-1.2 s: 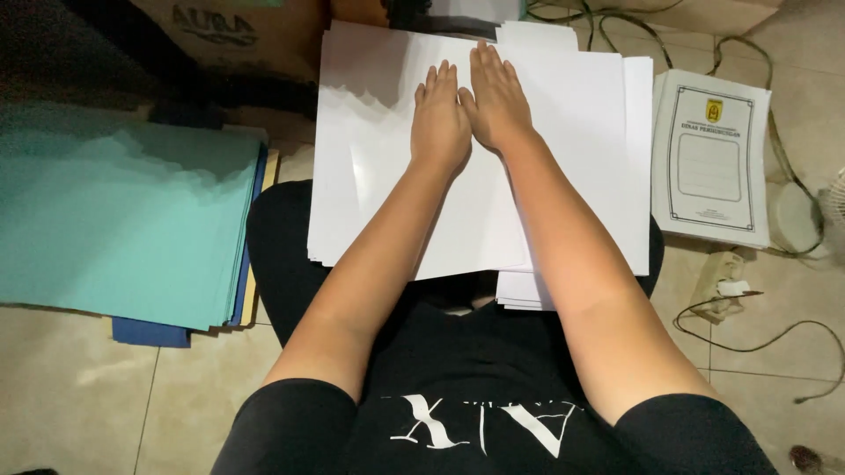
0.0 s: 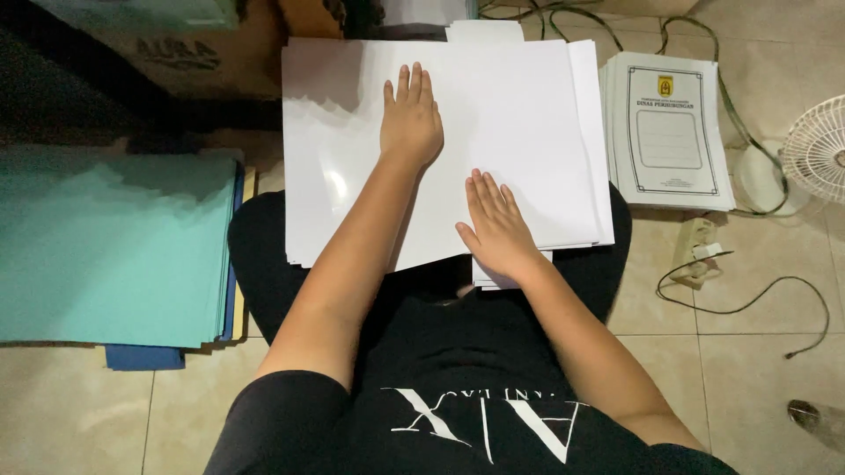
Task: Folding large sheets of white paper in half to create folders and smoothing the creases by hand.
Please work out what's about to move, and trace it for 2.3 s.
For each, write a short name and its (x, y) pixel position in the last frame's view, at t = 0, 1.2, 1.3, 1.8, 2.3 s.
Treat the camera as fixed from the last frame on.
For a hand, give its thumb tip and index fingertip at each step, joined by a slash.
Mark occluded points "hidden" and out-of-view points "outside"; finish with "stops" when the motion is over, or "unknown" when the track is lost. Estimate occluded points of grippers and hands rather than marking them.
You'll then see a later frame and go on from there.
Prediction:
white paper folder with printed cover: (399, 156) (399, 156) (403, 154) (418, 149) (492, 163)
left hand: (431, 106)/(420, 74) (412, 115)/(414, 74) (412, 115)/(416, 75) (445, 141)/(463, 118) (500, 199)/(464, 197)
right hand: (462, 223)/(472, 181) (474, 215)/(489, 184) (481, 225)/(500, 191) (492, 212)/(487, 189) (505, 284)/(499, 265)

